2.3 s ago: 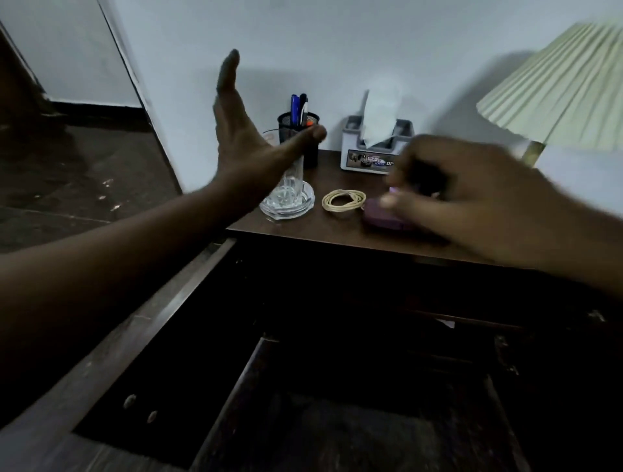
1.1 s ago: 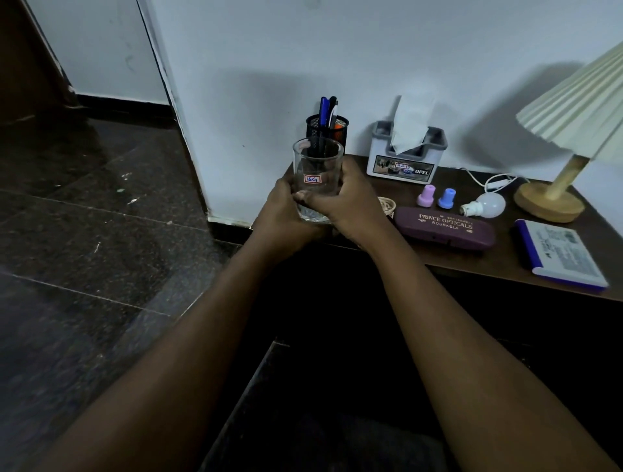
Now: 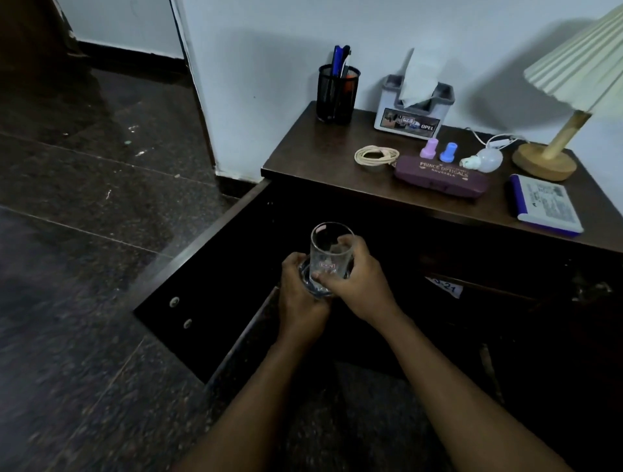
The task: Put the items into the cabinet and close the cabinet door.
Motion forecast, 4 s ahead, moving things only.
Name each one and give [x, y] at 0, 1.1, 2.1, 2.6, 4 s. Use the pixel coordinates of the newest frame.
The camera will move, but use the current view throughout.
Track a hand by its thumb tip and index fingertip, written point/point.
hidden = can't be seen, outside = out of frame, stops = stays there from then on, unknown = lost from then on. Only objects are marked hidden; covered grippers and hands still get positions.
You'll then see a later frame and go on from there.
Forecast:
clear drinking glass: [331, 253] [370, 233] hidden hidden hidden
round glass coaster: [313, 279] [320, 220] [318, 219] [329, 213] [325, 209]
white and blue flat box: [546, 204] [546, 204] [546, 204] [546, 204] [503, 293]
left hand: [333, 287]/[307, 257] [336, 233]/[298, 210] [315, 218]/[297, 207] [327, 222]/[319, 215] [421, 264]/[426, 248]
right hand: [315, 275]/[336, 243] [370, 212]/[366, 212] [334, 212]/[335, 215] [335, 217]/[337, 212] [476, 308]/[510, 303]

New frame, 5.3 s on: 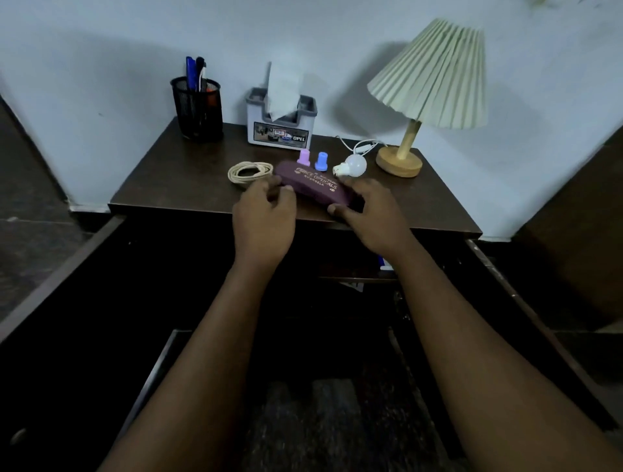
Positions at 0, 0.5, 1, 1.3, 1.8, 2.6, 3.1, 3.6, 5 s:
purple glasses case: [313, 184] [368, 285] [357, 251] [363, 251] stops
coiled beige cable: [250, 172] [250, 172] [250, 172] [250, 172] [251, 166] [264, 271] [259, 244] hidden [261, 242]
small pink bottle: [304, 158] [304, 158] [304, 158] [304, 158] [304, 158] [304, 158] [304, 158] [304, 158] [278, 258]
small blue bottle: [321, 162] [321, 162] [321, 162] [321, 162] [321, 162] [321, 162] [321, 162] [321, 162] [301, 246]
left hand: [288, 186]/[286, 180] [317, 231]/[324, 256] [333, 289]/[327, 257] [329, 304]/[327, 259] [267, 185]/[269, 172] [250, 270]/[264, 274] [249, 255]/[252, 257] [281, 239]/[293, 227] [278, 257]/[280, 256]
right hand: [332, 207]/[341, 175] [370, 305]/[393, 291] [353, 268]/[369, 253] [353, 265]/[370, 257] [344, 229]/[339, 219] [274, 264]/[262, 262] [279, 243]/[280, 242] [323, 221]/[313, 219] [302, 248]/[301, 245]

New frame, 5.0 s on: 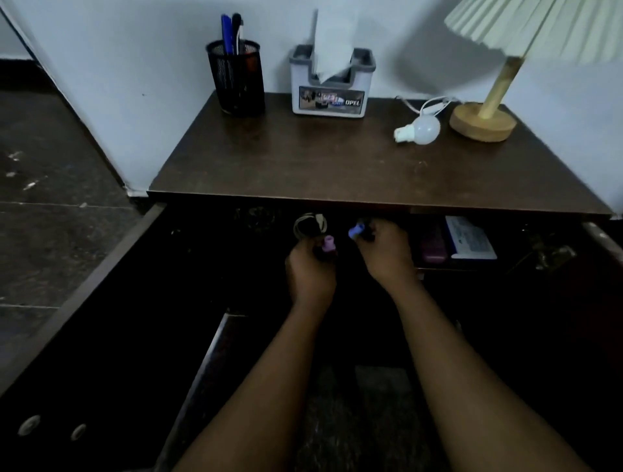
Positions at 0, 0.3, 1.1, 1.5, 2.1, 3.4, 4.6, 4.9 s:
small pink bottle: [329, 244] [338, 236] [339, 234] [339, 236] stops
small blue bottle: [356, 231] [341, 222] stops
white light bulb: [420, 130] [420, 130] [420, 130] [421, 131] [392, 264] [370, 237] stops
dark wooden cabinet door: [107, 346] [107, 346] [107, 346] [107, 346] [107, 346] [107, 346] [261, 339] [275, 320]
dark wooden cabinet door: [569, 350] [569, 350] [569, 350] [569, 350] [569, 350] [569, 350] [538, 385] [500, 341]
left hand: [329, 243]/[332, 242] [335, 234]/[336, 235] [335, 227]/[339, 239] [359, 236]/[354, 233] [326, 265]/[331, 260] [347, 289]/[344, 304] [251, 268]/[251, 286] [287, 259]/[291, 260]
right hand: [357, 233]/[355, 229] [344, 226]/[342, 224] [382, 233]/[371, 223] [433, 130]/[439, 92] [387, 271]/[400, 251] [445, 269]/[454, 271] [555, 310]/[553, 319] [471, 280]/[468, 293]

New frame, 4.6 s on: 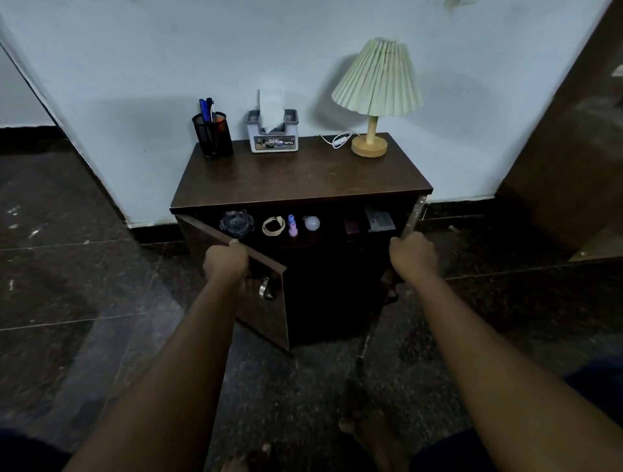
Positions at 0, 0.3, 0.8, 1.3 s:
dark wooden cabinet door: [248, 287] [255, 277] [244, 252] [244, 252]
dark wooden cabinet door: [394, 277] [374, 260] [365, 239] [366, 234]
left hand: [237, 241]/[238, 256] [257, 235]/[260, 239] [301, 254]/[299, 235] [310, 243]/[295, 225]
right hand: [396, 238]/[403, 247] [355, 231]/[362, 242] [327, 240]/[332, 232] [327, 234]/[328, 237]

